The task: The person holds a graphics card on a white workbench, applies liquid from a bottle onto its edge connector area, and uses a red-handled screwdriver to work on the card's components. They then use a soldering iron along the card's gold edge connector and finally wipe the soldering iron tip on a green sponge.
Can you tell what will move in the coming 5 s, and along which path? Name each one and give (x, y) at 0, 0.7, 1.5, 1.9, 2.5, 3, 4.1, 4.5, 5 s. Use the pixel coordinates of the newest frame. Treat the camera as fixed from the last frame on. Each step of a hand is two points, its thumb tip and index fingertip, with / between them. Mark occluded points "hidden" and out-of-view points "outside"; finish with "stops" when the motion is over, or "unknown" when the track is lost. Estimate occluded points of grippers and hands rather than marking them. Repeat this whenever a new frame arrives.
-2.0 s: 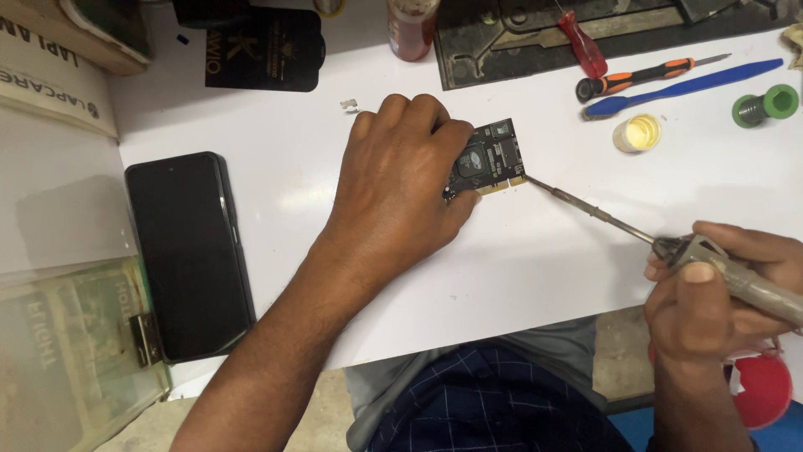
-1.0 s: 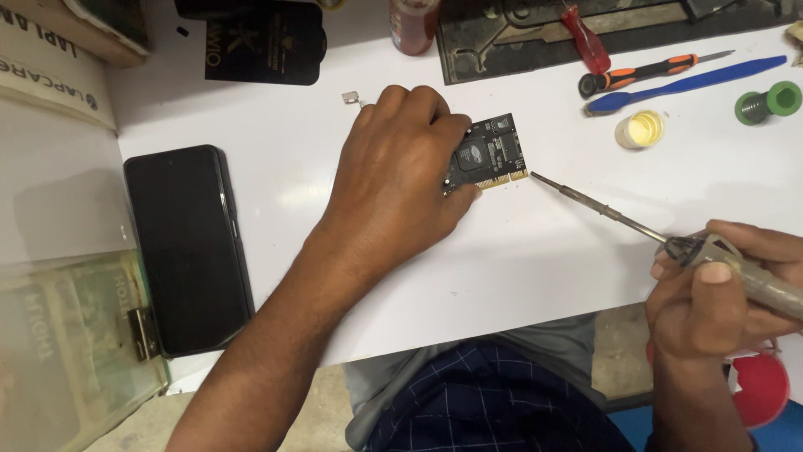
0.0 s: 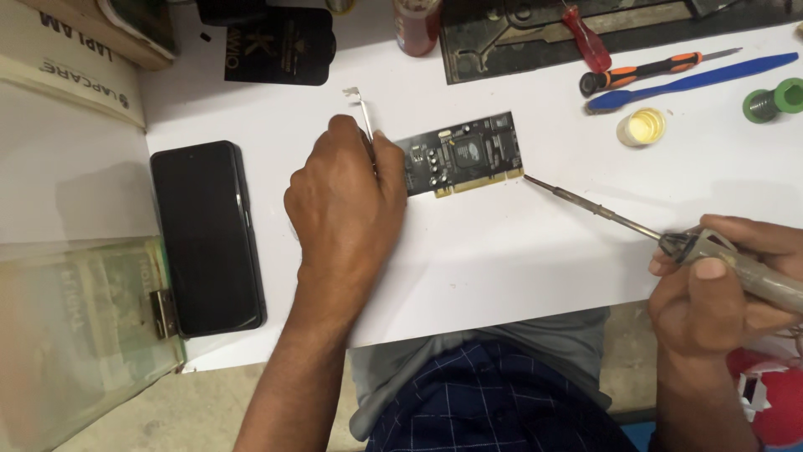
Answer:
soldering iron: (700, 250) (690, 256) (671, 262) (675, 262) (677, 259) stops
left hand: (382, 138)/(368, 160) (415, 186)/(370, 108) (407, 179)/(368, 108) stops
right hand: (714, 251)/(719, 230) (696, 257)/(708, 232) (661, 258)/(694, 234) (664, 259)/(700, 234) (671, 261)/(703, 236) (680, 260)/(704, 236) (690, 255)/(697, 236) (684, 259)/(700, 236) (678, 258)/(703, 237)

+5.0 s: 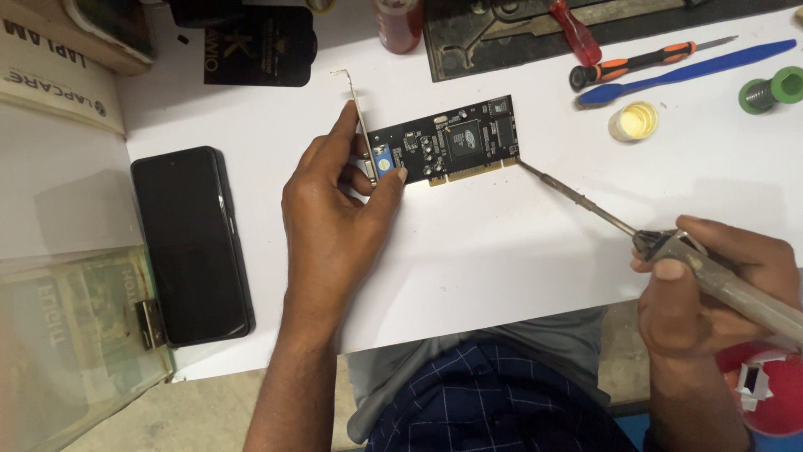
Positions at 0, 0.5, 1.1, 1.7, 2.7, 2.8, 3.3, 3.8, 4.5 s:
black graphics card: (443, 143) (442, 144) (442, 144) (447, 146) (461, 161) (461, 161) (461, 161) (477, 166) (479, 168)
soldering iron: (676, 254) (672, 254) (673, 254) (684, 249) (678, 238) (676, 237) (676, 234) (679, 247) (678, 274)
clear bottle of reddish liquid: (399, 21) (399, 21) (399, 21) (399, 21) (399, 21) outside outside (382, 6) (382, 6)
left hand: (396, 179)/(353, 107) (395, 179)/(352, 107) (394, 180)/(352, 107) (395, 167)/(367, 90) (436, 36)/outside (432, 28)/outside outside (454, 183)/(477, 136) (460, 184)/(478, 141)
right hand: (673, 254)/(700, 232) (668, 254)/(698, 230) (666, 253)/(699, 230) (689, 253)/(703, 224) (680, 241)/(688, 219) (678, 240)/(686, 218) (674, 236)/(687, 211) (680, 247)/(702, 219) (680, 278)/(685, 255)

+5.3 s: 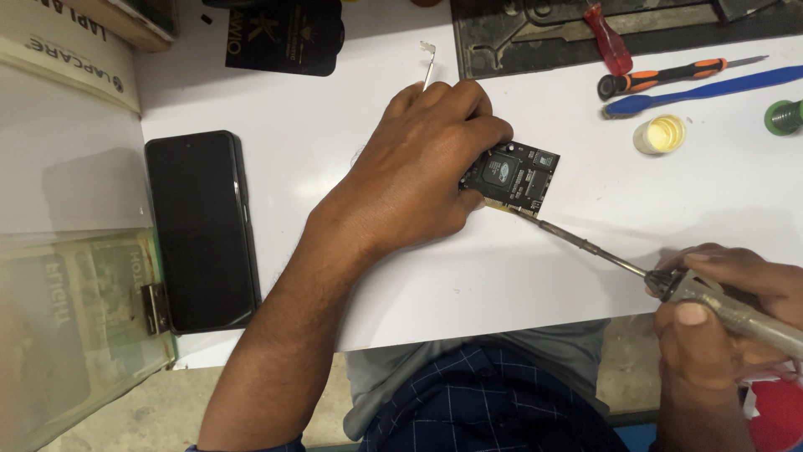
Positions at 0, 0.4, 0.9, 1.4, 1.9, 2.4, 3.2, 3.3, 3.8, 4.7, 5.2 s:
soldering iron: (686, 289) (685, 286) (694, 282) (702, 284) stops
right hand: (687, 286)/(695, 269) (682, 286)/(694, 263) (698, 287)/(700, 262) (715, 286)/(718, 264) (722, 298)/(720, 278) (718, 293)/(718, 276) (722, 293)/(726, 278) stops

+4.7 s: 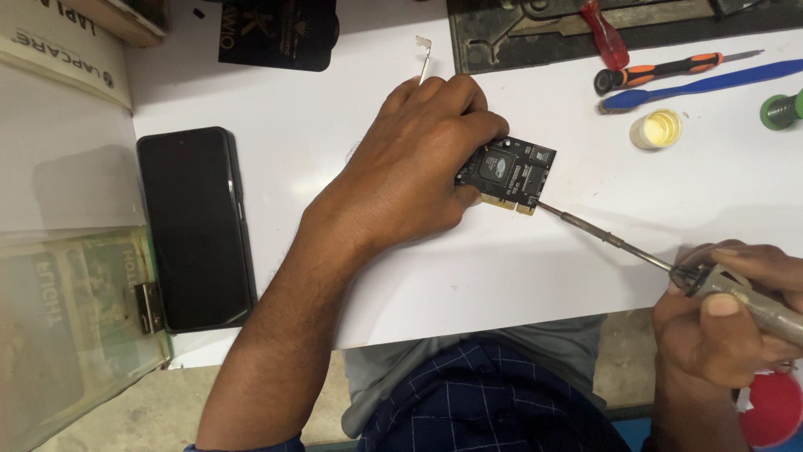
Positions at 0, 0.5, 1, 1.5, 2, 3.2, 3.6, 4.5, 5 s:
soldering iron: (704, 281) (702, 281) (702, 282) (703, 283) (702, 283) (705, 281) (708, 278) (703, 257) (723, 250)
right hand: (715, 289)/(723, 272) (716, 287)/(721, 269) (718, 288)/(722, 271) (718, 289)/(723, 263) (718, 289)/(720, 272) (719, 291)/(718, 270) (728, 286)/(720, 267) (717, 268)/(742, 237) (738, 276)/(744, 244)

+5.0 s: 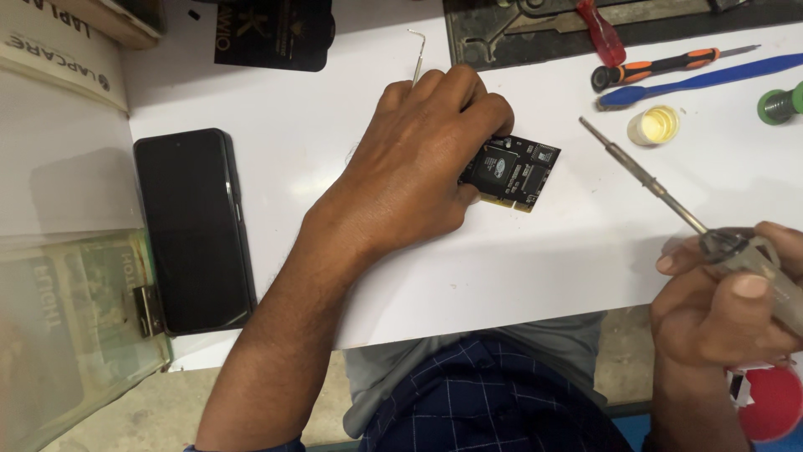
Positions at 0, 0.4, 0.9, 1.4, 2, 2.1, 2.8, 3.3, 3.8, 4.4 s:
black graphics card: (494, 168) (494, 167) (484, 153) stops
soldering iron: (723, 246) (707, 247) (704, 271) (707, 260) (704, 263) (702, 263) (755, 211) (678, 231) (645, 197) (618, 194)
left hand: (468, 185)/(501, 139) (467, 183)/(501, 137) (464, 173)/(488, 124) (461, 174)/(485, 124) (461, 173)/(485, 125) (462, 173)/(486, 124) (463, 173)/(486, 128) stops
right hand: (737, 271)/(743, 240) (723, 264)/(733, 236) (726, 281)/(724, 255) (745, 263)/(723, 250) (704, 248)/(742, 261) (701, 260)/(737, 268) (766, 251)/(757, 224) (676, 240)/(714, 216) (617, 213)/(673, 161) (608, 215)/(639, 162)

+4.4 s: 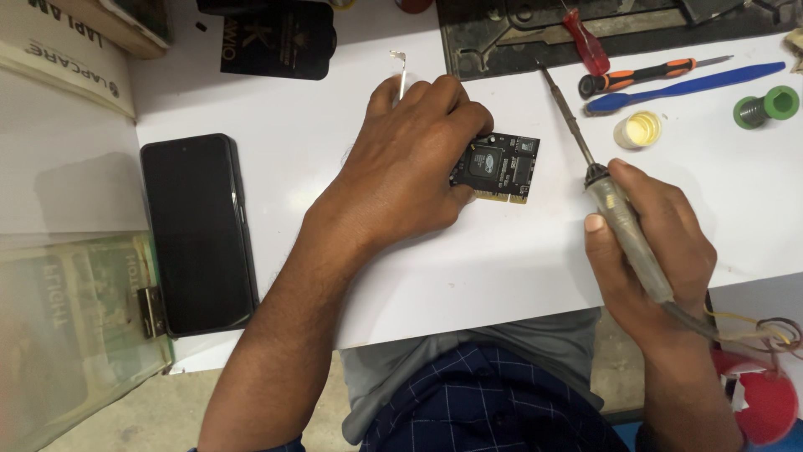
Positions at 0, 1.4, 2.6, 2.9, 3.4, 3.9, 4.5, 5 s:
black graphics card: (479, 164) (481, 166) (488, 167) (420, 151) stops
soldering iron: (607, 195) (752, 187) (785, 214) outside outside (788, 227) (726, 163) (687, 157)
green solder wire spool: (765, 108) (765, 108) (765, 108) (765, 108) (785, 90) (550, 114) (582, 157) (581, 176)
left hand: (457, 185)/(479, 138) (457, 186)/(479, 141) (482, 159)/(471, 141) (631, 117)/(668, 78) (779, 102)/(799, 62) (558, 139)/(585, 60) (573, 191)/(597, 126) (575, 206)/(600, 153)
right hand: (598, 215)/(625, 165) outside/(746, 221) outside/(772, 220) outside/(775, 234) outside (773, 249)/(764, 225) (606, 205)/(725, 160) (583, 211)/(694, 149)

